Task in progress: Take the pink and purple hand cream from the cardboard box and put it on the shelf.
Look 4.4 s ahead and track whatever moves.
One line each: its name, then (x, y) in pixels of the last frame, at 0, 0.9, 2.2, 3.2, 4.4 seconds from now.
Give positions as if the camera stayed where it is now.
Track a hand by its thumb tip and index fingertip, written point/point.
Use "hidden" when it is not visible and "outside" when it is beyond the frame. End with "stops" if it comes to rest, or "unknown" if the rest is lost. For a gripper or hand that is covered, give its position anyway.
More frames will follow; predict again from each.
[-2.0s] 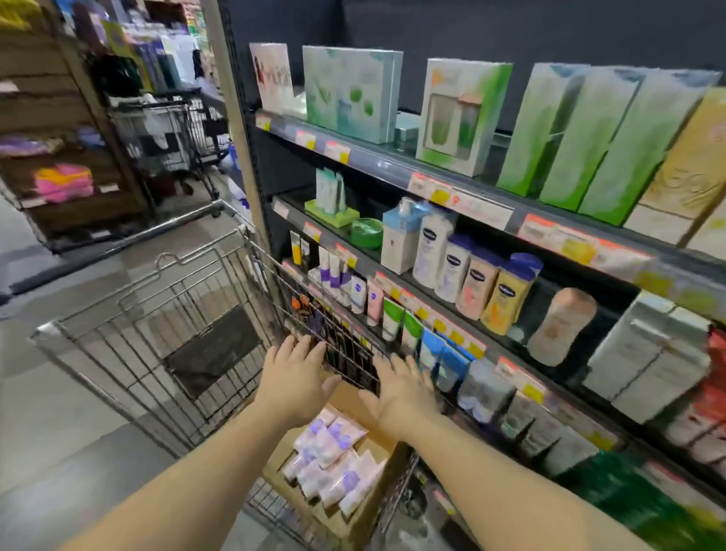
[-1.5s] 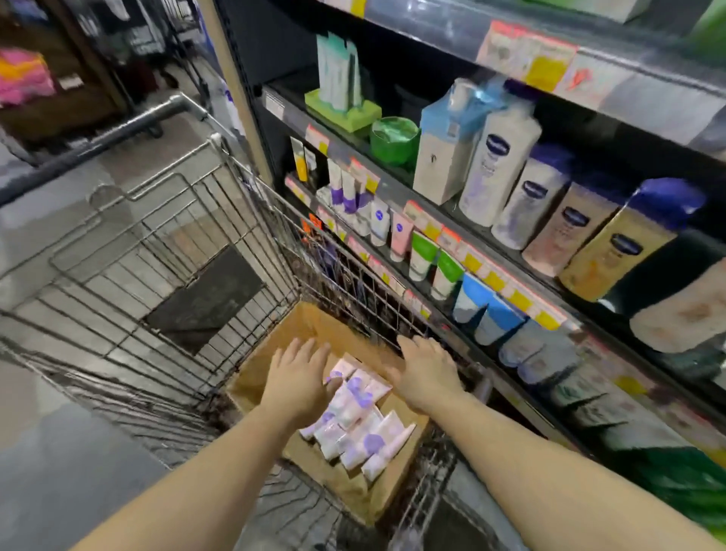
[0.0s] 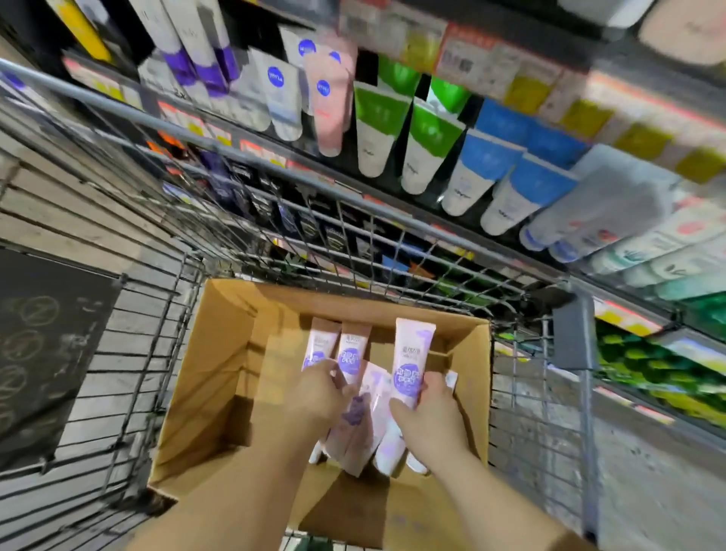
pink and purple hand cream tube: (408, 369) (478, 367) hidden hidden hidden
pink and purple hand cream tube: (349, 360) (409, 366) hidden hidden hidden
left hand: (351, 385)/(343, 380) (415, 414)/(402, 381) unknown
right hand: (392, 400)/(408, 388) (450, 410)/(470, 390) unknown

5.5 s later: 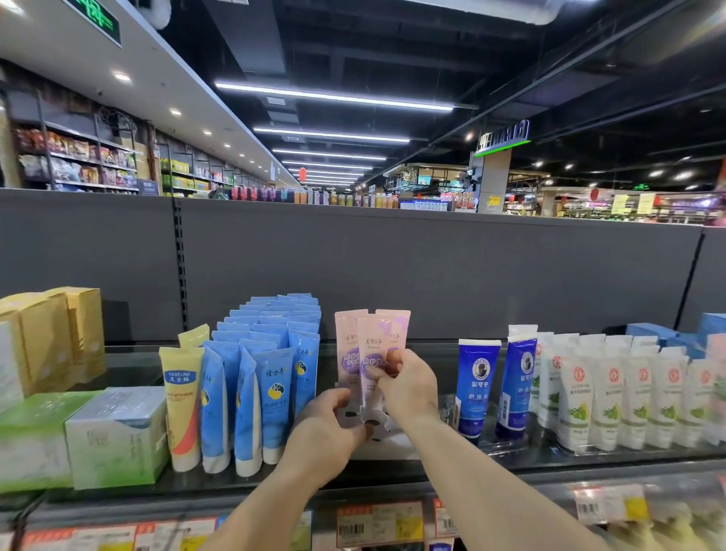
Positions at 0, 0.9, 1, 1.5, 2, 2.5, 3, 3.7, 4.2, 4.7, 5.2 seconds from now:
left hand: (371, 426)/(350, 382) (332, 458)/(323, 434) (274, 496)/(267, 474) unknown
right hand: (371, 366)/(378, 359) (341, 410)/(347, 416) (289, 445)/(304, 451) unknown

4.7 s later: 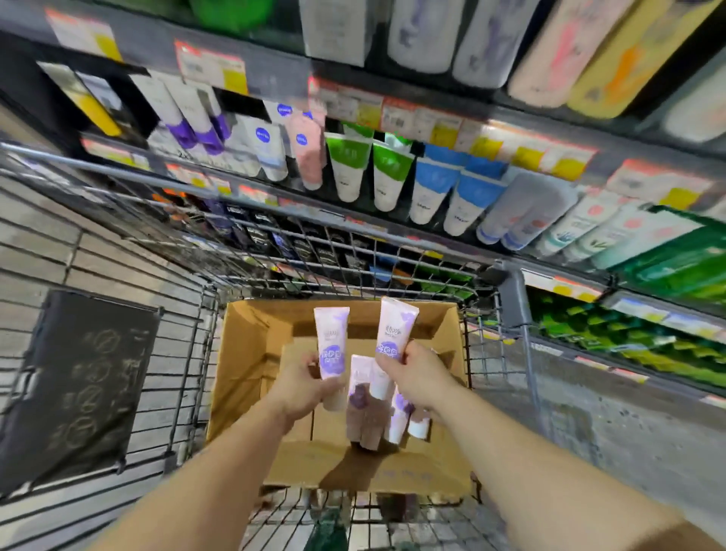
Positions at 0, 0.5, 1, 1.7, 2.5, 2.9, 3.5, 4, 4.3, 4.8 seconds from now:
pink and purple hand cream tube: (390, 345) (598, 298) hidden hidden hidden hidden hidden hidden hidden hidden
pink and purple hand cream tube: (331, 357) (515, 280) hidden hidden hidden hidden hidden hidden hidden hidden
left hand: (347, 377)/(336, 362) (527, 328)/(501, 282) unknown
right hand: (378, 351)/(386, 358) (565, 296)/(559, 299) unknown

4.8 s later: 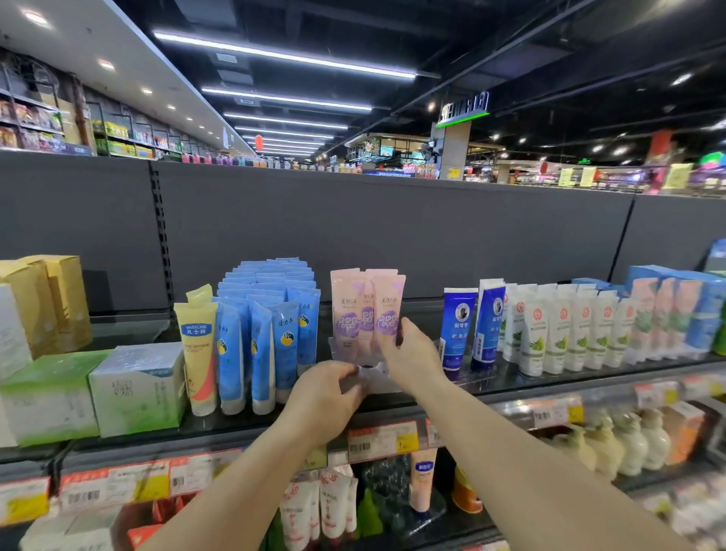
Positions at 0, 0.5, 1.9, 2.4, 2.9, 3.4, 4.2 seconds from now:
left hand: (367, 379)/(367, 362) (348, 459)/(328, 406) unknown
right hand: (376, 335)/(385, 328) (367, 433)/(379, 397) outside outside outside outside outside

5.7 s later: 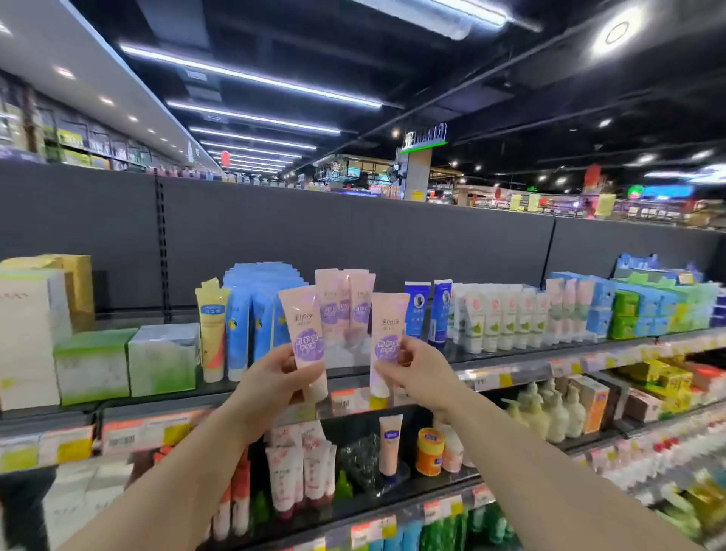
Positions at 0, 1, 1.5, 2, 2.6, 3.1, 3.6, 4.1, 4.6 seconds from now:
pink and purple hand cream tube: (386, 344) (351, 313) stops
pink and purple hand cream tube: (306, 342) (313, 330) (337, 315) (343, 312) (332, 316) stops
left hand: (324, 365)/(323, 356) (323, 352)/(321, 338) (350, 335)/(338, 322) (335, 365)/(324, 330) (333, 360)/(323, 329) (344, 359)/(338, 343) (150, 474)/(115, 468) outside unknown
right hand: (376, 363)/(381, 347) (344, 326)/(353, 316) (332, 325)/(334, 323) (337, 317)/(345, 316) (335, 324)/(342, 319) (346, 328)/(349, 335) (175, 447)/(181, 459) outside outside

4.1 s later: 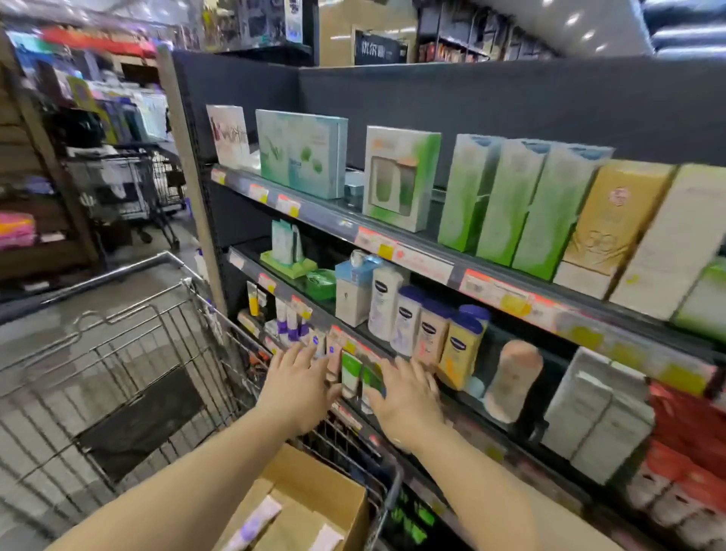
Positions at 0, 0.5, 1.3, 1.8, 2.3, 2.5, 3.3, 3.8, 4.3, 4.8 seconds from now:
pink and purple hand cream tube: (253, 525) (253, 525) (276, 482) (325, 463) (318, 465) (317, 447) outside hidden outside outside
pink and purple hand cream tube: (327, 540) (327, 540) (327, 540) (307, 550) (279, 511) (265, 467) outside outside outside outside
left hand: (344, 379)/(330, 347) (260, 479)/(257, 452) (270, 510)/(268, 471) outside outside/(273, 545) (277, 511)/(274, 502) outside outside outside outside
right hand: (369, 381)/(383, 350) (299, 464)/(316, 440) (262, 501)/(278, 501) (310, 481)/(322, 480) (303, 485)/(315, 484) (301, 466)/(315, 463) outside unknown

